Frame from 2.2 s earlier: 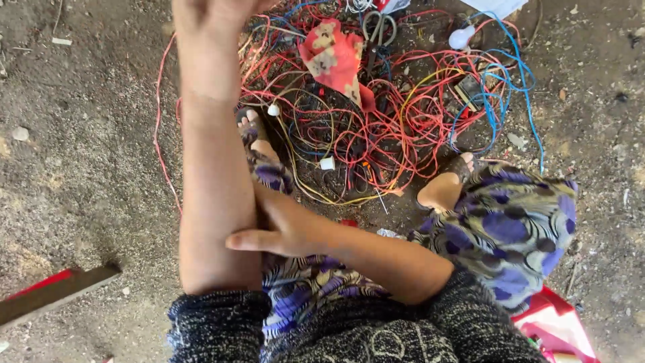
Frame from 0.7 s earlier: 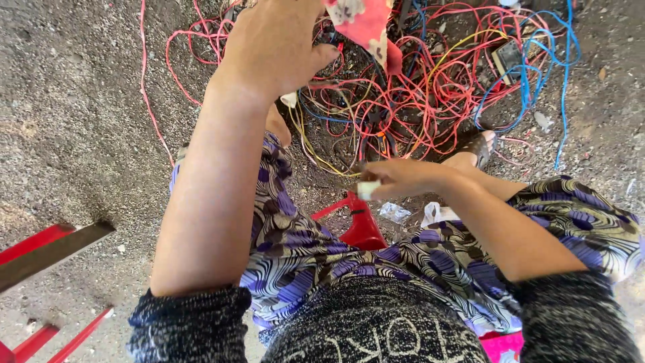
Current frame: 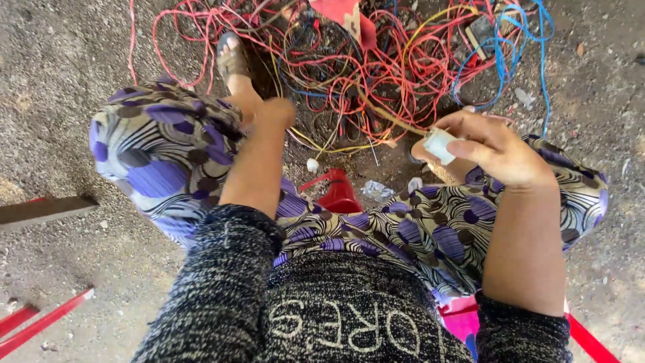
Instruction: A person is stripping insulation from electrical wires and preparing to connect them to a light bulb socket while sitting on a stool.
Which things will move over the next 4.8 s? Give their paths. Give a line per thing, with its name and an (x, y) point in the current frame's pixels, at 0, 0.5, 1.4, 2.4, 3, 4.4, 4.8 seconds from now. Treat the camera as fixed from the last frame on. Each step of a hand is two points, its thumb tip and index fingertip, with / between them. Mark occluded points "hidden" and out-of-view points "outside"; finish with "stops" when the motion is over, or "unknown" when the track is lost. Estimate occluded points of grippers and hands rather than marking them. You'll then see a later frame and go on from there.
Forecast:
white bulb socket with yellow cord: (440, 146) (457, 122) (486, 93) (426, 169) hidden (392, 159) (388, 151)
small white socket cap: (312, 165) (310, 147) (290, 59) hidden hidden (516, 82) (540, 76)
left hand: (284, 119)/(285, 122) (312, 159)/(297, 149) (274, 36)/(269, 42) unknown
right hand: (449, 143)/(435, 130) (467, 112)/(450, 95) (486, 101)/(484, 69) (400, 136)/(385, 108) (417, 81)/(421, 40) (507, 66)/(498, 49) (532, 63)/(514, 46)

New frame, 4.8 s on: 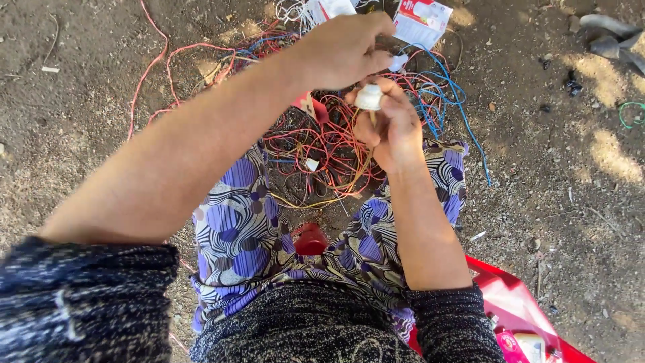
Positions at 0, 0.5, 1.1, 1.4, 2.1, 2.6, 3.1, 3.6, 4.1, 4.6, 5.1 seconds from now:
white bulb socket with yellow cord: (311, 164) (304, 149) (297, 131) (293, 122) (302, 134) (308, 142) hidden hidden hidden hidden (289, 123)
small white socket cap: (369, 98) (352, 81) (317, 80) (310, 87) hidden hidden hidden hidden (301, 153) (288, 138) (222, 16)
left hand: (385, 58)/(381, 47) (354, 102)/(353, 93) (316, 86)/(320, 81) (311, 92)/(300, 92) (320, 120)/(318, 108) (315, 118)/(319, 128) (316, 128)/(317, 134) (310, 130)/(310, 139) (312, 137)/(311, 144) (293, 118)/(296, 135) outside
right hand: (381, 99)/(370, 92) (355, 88)/(362, 65) (321, 91)/(326, 70) (321, 82)/(317, 76) (353, 77)/(355, 74) (374, 79)/(375, 76) (364, 87)/(361, 81) (394, 68)/(372, 63) (379, 74)/(369, 79) (512, 86)/(498, 70) (303, 139)/(326, 96)

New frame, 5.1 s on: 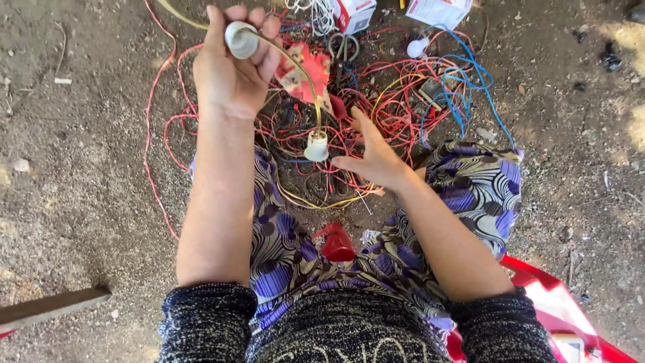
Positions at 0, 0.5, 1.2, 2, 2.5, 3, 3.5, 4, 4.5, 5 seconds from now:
white bulb socket with yellow cord: (316, 147) (340, 111) (357, 88) (348, 97) (355, 104) (343, 104) (345, 104) (343, 109) stops
small white socket cap: (241, 39) (238, 24) (342, 78) (335, 88) (342, 95) (332, 95) (333, 97) hidden hidden hidden
left hand: (214, 12)/(243, 13) (210, 19)/(243, 18) (342, 64)/(352, 63) (337, 67)/(339, 88) (351, 72)/(355, 78) (341, 71)/(335, 80) (342, 70)/(336, 84) (346, 77)/(340, 89) (346, 76)/(337, 86) (342, 76)/(337, 84)
right hand: (332, 161)/(352, 109) (331, 129)/(345, 103) (352, 102)/(373, 74) (350, 111)/(357, 82) (375, 88)/(350, 107) (337, 122)/(355, 94) (365, 97)/(346, 103) (355, 109)/(339, 122) (331, 126)/(350, 102) (362, 99)/(333, 124)

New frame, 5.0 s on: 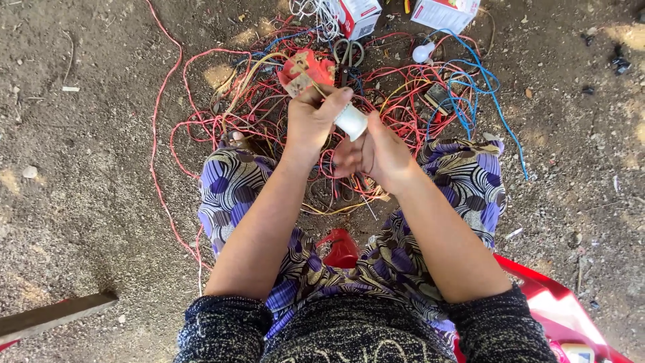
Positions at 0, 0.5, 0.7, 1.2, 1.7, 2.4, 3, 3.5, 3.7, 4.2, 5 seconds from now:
white bulb socket with yellow cord: (351, 121) (347, 119) (345, 122) (347, 123) (343, 129) hidden hidden (280, 208) (230, 168) (234, 71) (257, 73)
small white socket cap: hidden hidden (327, 103) (334, 104) (337, 106) hidden hidden hidden (232, 151) (221, 68) (243, 71)
red floral cloth: (307, 72) (307, 72) (307, 72) (307, 72) (307, 72) (307, 72) (307, 72) (307, 72) (307, 72) (304, 59) (337, 82)
left hand: (353, 89)/(348, 97) (343, 88)/(335, 95) (353, 93)/(341, 96) (350, 104)/(346, 90) (346, 98)/(352, 93) (339, 203)/(324, 211) (353, 220)/(361, 220) (294, 143)/(304, 140) (211, 74)/(220, 64) (177, 38)/(159, 14) (194, 37)/(185, 21)
right hand: (374, 113)/(343, 137) (349, 132)/(360, 114) (346, 128)/(346, 123) (337, 142)/(366, 109) (347, 142)/(339, 124) (407, 101)/(390, 95) (503, 98)/(497, 85) (471, 106)/(459, 86) (393, 95)/(402, 67) (322, 109)/(312, 111) (360, 92)/(356, 85)

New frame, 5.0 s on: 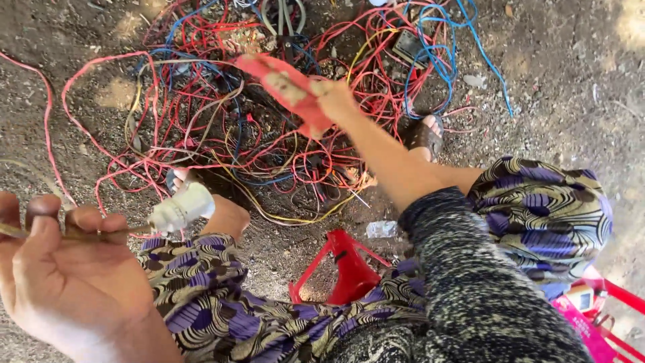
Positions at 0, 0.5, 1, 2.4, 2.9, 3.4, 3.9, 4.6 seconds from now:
white bulb socket with yellow cord: (186, 207) (221, 190) (225, 182) (236, 253) (296, 312) (307, 317) (292, 311) (272, 303)
small white socket cap: (164, 217) (200, 200) (207, 189) (221, 248) (284, 305) (303, 306) hidden hidden
red floral cloth: (287, 91) (415, 77) (377, 81) (399, 83) stops
red and black pliers: hidden (323, 177) (323, 177) (385, 258) (464, 327) (406, 315) (421, 292) (418, 233)
left hand: (47, 229)/(10, 203) (101, 189)/(72, 173) (116, 172)/(96, 148) (142, 202)/(194, 161) (260, 262)/(284, 201) (332, 258)/(352, 248) (316, 204)/(317, 198) (311, 232)/(318, 208)
right hand: (321, 97)/(312, 86) (434, 95)/(423, 91) (377, 93)/(382, 68) (384, 234)/(385, 225) (438, 258)/(427, 239) (391, 255)/(368, 188) (396, 221)/(371, 184) (380, 195)/(367, 142)

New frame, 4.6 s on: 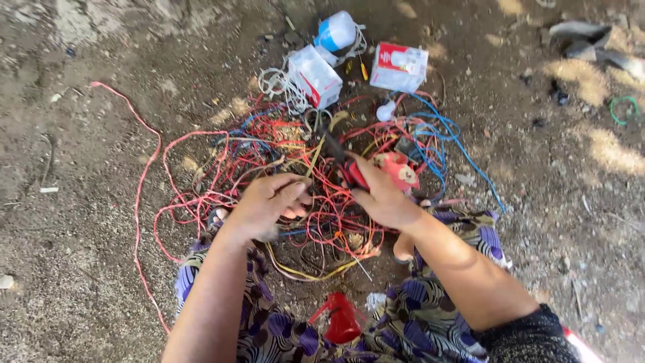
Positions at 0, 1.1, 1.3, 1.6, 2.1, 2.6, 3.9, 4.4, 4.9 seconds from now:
white bulb socket with yellow cord: (268, 232) (270, 261) (273, 278) (267, 262) (219, 173) (351, 244) hidden (302, 257) (290, 240)
small white socket cap: hidden hidden (266, 274) (249, 234) (226, 182) hidden hidden hidden hidden
red and black pliers: (345, 163) (349, 184) (346, 188) (341, 186) (342, 170) (330, 188) (348, 181) (340, 169) (347, 187)
left hand: (299, 182)/(307, 182) (280, 198)/(293, 211) (276, 194)/(290, 209) (278, 191)/(289, 204) (306, 191)/(302, 199) (299, 175)/(306, 176) (307, 193)/(307, 195) (309, 194)/(313, 194) (316, 198)/(319, 193)
right hand: (351, 194)/(342, 156) (336, 216)/(329, 168) (336, 218)/(328, 169) (335, 213)/(327, 171) (374, 192)/(354, 163) (351, 210)/(338, 177) (355, 204)/(344, 171) (374, 194)/(354, 162) (354, 208)/(345, 176)

